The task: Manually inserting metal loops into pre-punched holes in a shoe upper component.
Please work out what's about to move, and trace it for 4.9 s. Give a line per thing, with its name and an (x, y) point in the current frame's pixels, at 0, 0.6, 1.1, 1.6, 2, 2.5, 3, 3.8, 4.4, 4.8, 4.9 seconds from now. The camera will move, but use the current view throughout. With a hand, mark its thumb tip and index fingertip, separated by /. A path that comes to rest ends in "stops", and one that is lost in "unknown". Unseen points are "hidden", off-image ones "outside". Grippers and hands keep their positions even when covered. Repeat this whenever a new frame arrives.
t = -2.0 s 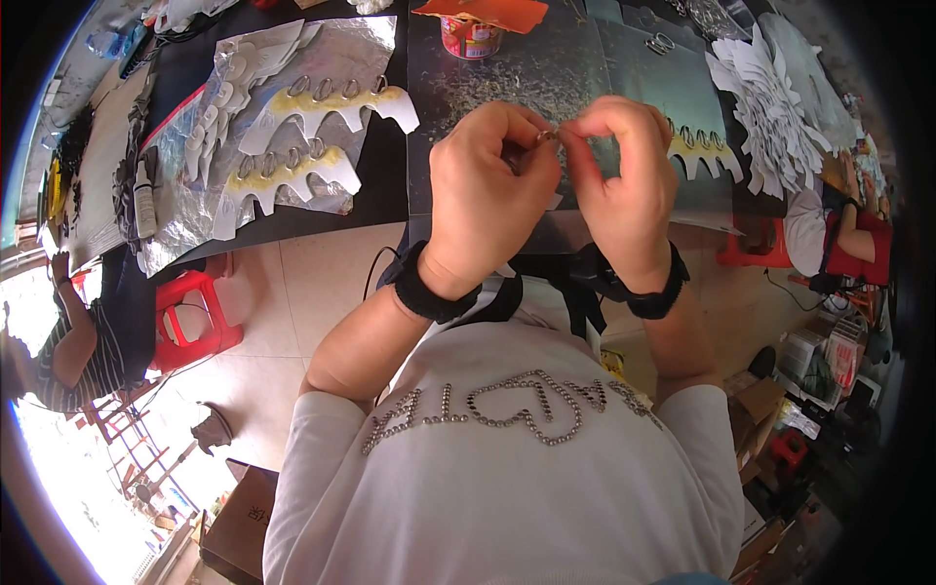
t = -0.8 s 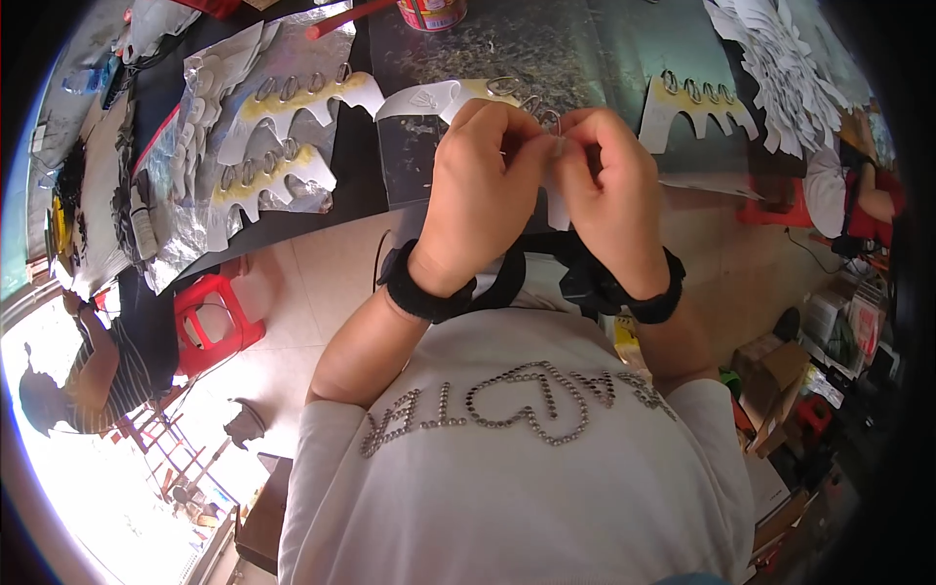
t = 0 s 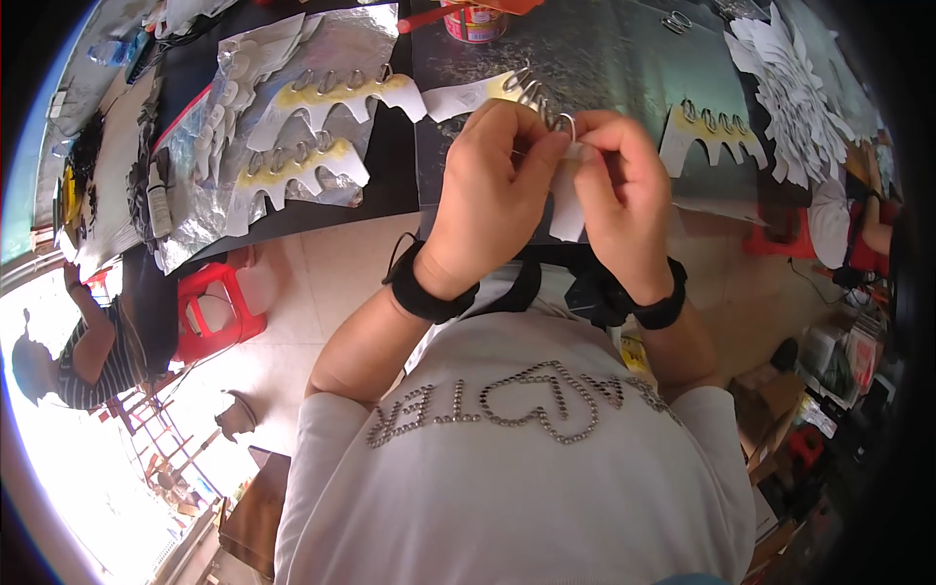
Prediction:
white scalloped shoe upper piece: (512, 99) (524, 99) (527, 106) (510, 106) (531, 116) (527, 114) (527, 111) (537, 135) stops
oval metal loop: (563, 127) (542, 124) (568, 128) (576, 130) (590, 113) (576, 128) (571, 130) (587, 155) (586, 167) stops
left hand: (559, 142)/(541, 142) (527, 133)/(515, 132) (549, 140)/(548, 131) (560, 142)/(547, 131) (556, 130)/(551, 128) (565, 147)/(552, 138) (567, 153)/(552, 138) (551, 161)/(547, 153) (551, 168)/(549, 158) stops
right hand: (576, 150)/(578, 146) (552, 149)/(560, 140) (587, 150)/(589, 146) (587, 152)/(587, 145) (614, 132)/(604, 133) (588, 149)/(591, 145) (582, 151)/(587, 144) (597, 181)/(598, 175) (599, 191)/(599, 180) stops

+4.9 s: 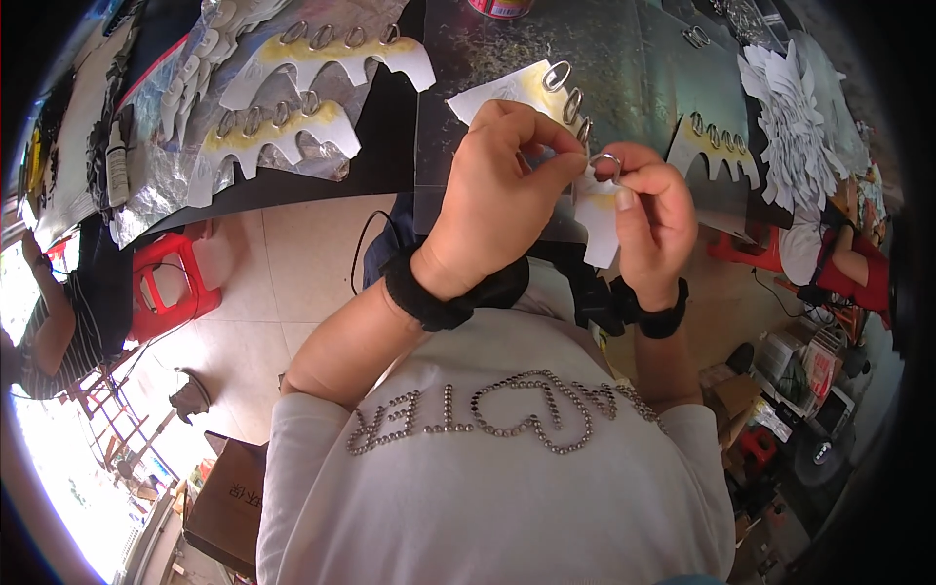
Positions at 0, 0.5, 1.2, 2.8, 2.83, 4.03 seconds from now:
white scalloped shoe upper piece: (556, 129) (574, 163) (617, 182) (534, 138) (533, 139) (502, 129)
oval metal loop: (604, 167) (618, 161) (626, 137) hidden hidden (592, 129)
left hand: (568, 165)/(563, 145) (575, 136)/(637, 74) (602, 128)/(686, 92) (559, 124)/(561, 37) (558, 123)/(562, 36) (568, 133)/(606, 87)
right hand: (619, 192)/(620, 184) (637, 182)/(634, 180) (634, 150)/(629, 146) (601, 139)/(587, 127) stops

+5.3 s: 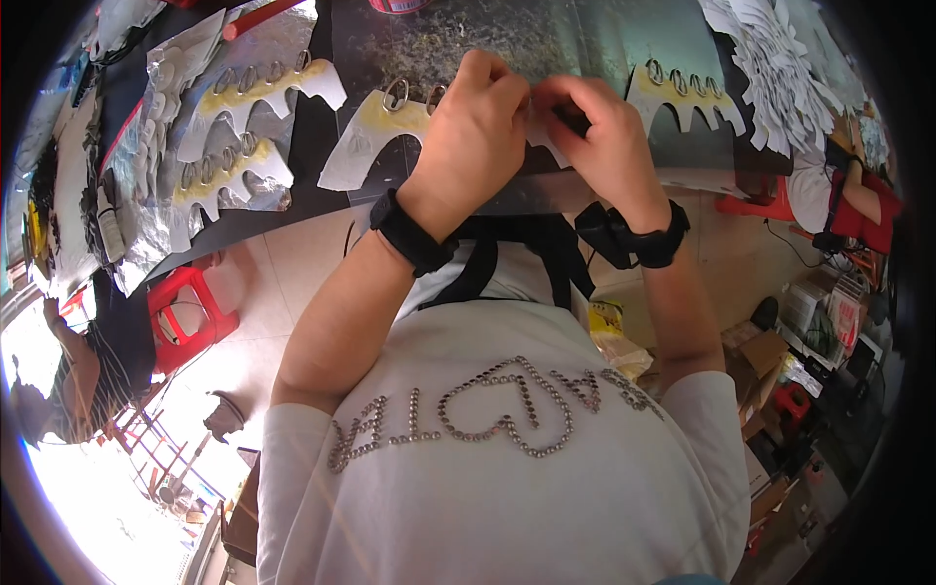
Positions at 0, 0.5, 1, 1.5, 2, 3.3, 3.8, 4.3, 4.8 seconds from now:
oval metal loop: hidden (525, 96) (527, 97) (528, 98) hidden (519, 98) (521, 98) (520, 106) (509, 108)
left hand: (514, 110)/(524, 98) (517, 101)/(516, 97) (517, 104)/(525, 92) (517, 103)/(523, 94) (514, 102)/(527, 89) (496, 115)/(512, 92) (486, 118)/(498, 98) (482, 130)/(485, 113) (494, 126)/(483, 121)
right hand: (548, 116)/(544, 93) (530, 117)/(541, 100) (545, 108)/(550, 96) (529, 115)/(546, 104) (544, 115)/(549, 102) (539, 118)/(543, 112) (547, 107)/(549, 91) (534, 124)/(538, 114) (515, 126)/(522, 114)

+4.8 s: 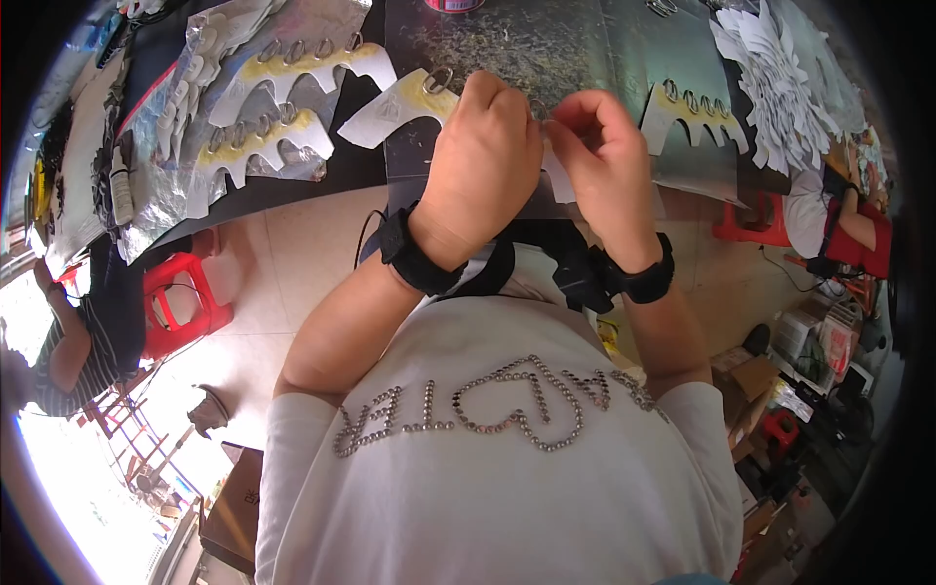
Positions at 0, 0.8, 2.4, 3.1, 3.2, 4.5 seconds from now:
white scalloped shoe upper piece: (461, 108) (460, 105) (473, 94) (478, 97) (478, 97) (511, 110)
oval metal loop: (548, 108) (533, 109) (543, 113) (551, 135) (551, 135) (569, 113)
left hand: (531, 123)/(523, 117) (525, 133)/(508, 115) (519, 126)/(513, 122) (512, 132)/(505, 131) (512, 132)/(505, 131) (543, 110)/(572, 70)
right hand: (551, 124)/(558, 115) (540, 131)/(530, 115) (550, 136)/(543, 121) (560, 157)/(552, 137) (559, 158)/(552, 138) (594, 125)/(573, 119)

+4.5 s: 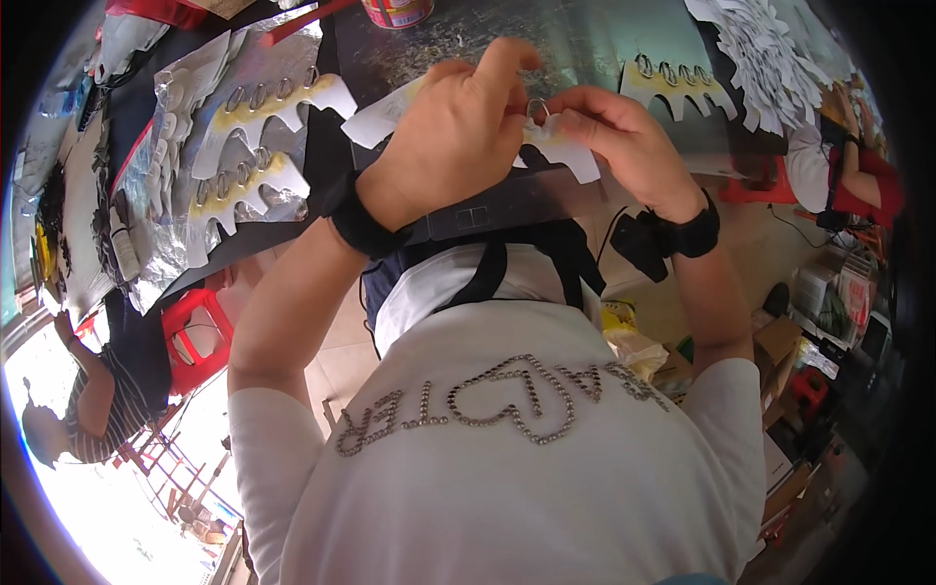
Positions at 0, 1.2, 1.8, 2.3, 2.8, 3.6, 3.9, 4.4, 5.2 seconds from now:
white scalloped shoe upper piece: (475, 120) (446, 118) (452, 126) (451, 125) (452, 123) (436, 121) stops
oval metal loop: (537, 111) hidden (518, 102) (517, 102) (517, 100) (520, 94) (522, 98) stops
left hand: (508, 114)/(530, 68) (503, 107)/(509, 69) (495, 108)/(485, 33) (494, 111)/(484, 32) (494, 108)/(481, 39) (504, 117)/(521, 89) (506, 118)/(526, 94) (517, 102)/(516, 99) (514, 99)/(512, 98)
right hand: (564, 119)/(542, 116) (541, 108)/(538, 90) (552, 110)/(535, 96) (553, 117)/(522, 107) (546, 123)/(518, 113) (546, 124)/(523, 110) (546, 118)/(538, 107) (538, 121)/(536, 110) (536, 118)/(531, 109)

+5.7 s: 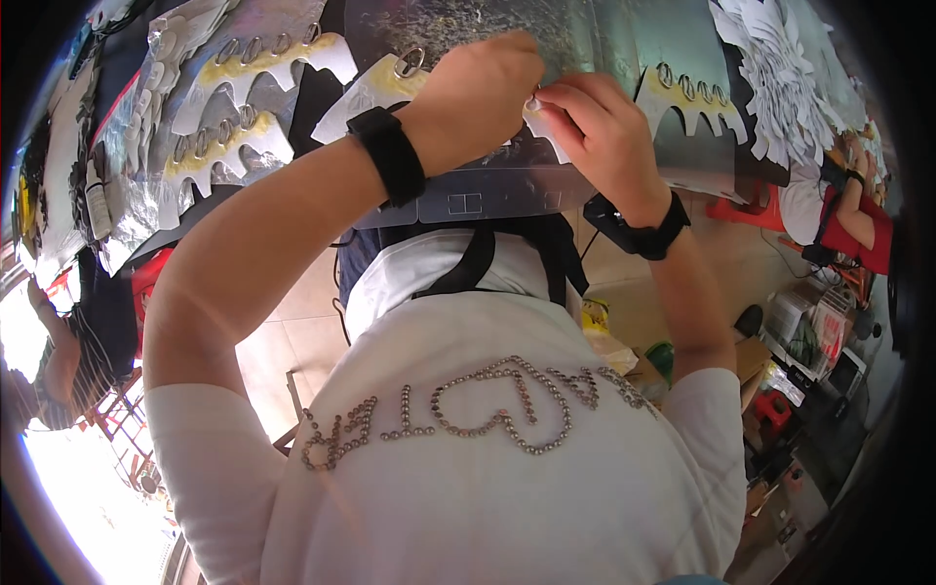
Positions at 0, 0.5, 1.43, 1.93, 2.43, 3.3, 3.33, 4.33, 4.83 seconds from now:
left hand: (524, 87)/(524, 84) (510, 98)/(528, 86) (506, 128)/(521, 109) (509, 136)/(519, 114) (510, 135)/(520, 113) (499, 142)/(509, 126) (498, 144)/(508, 127) (504, 161)/(514, 128) (525, 188)/(536, 118)
right hand: (550, 106)/(547, 95) (548, 108)/(537, 90) (552, 114)/(543, 100) (553, 124)/(550, 108) (554, 126)/(551, 110) (556, 127)/(551, 114) (558, 128)/(552, 115) (564, 133)/(552, 117) (567, 133)/(550, 113)

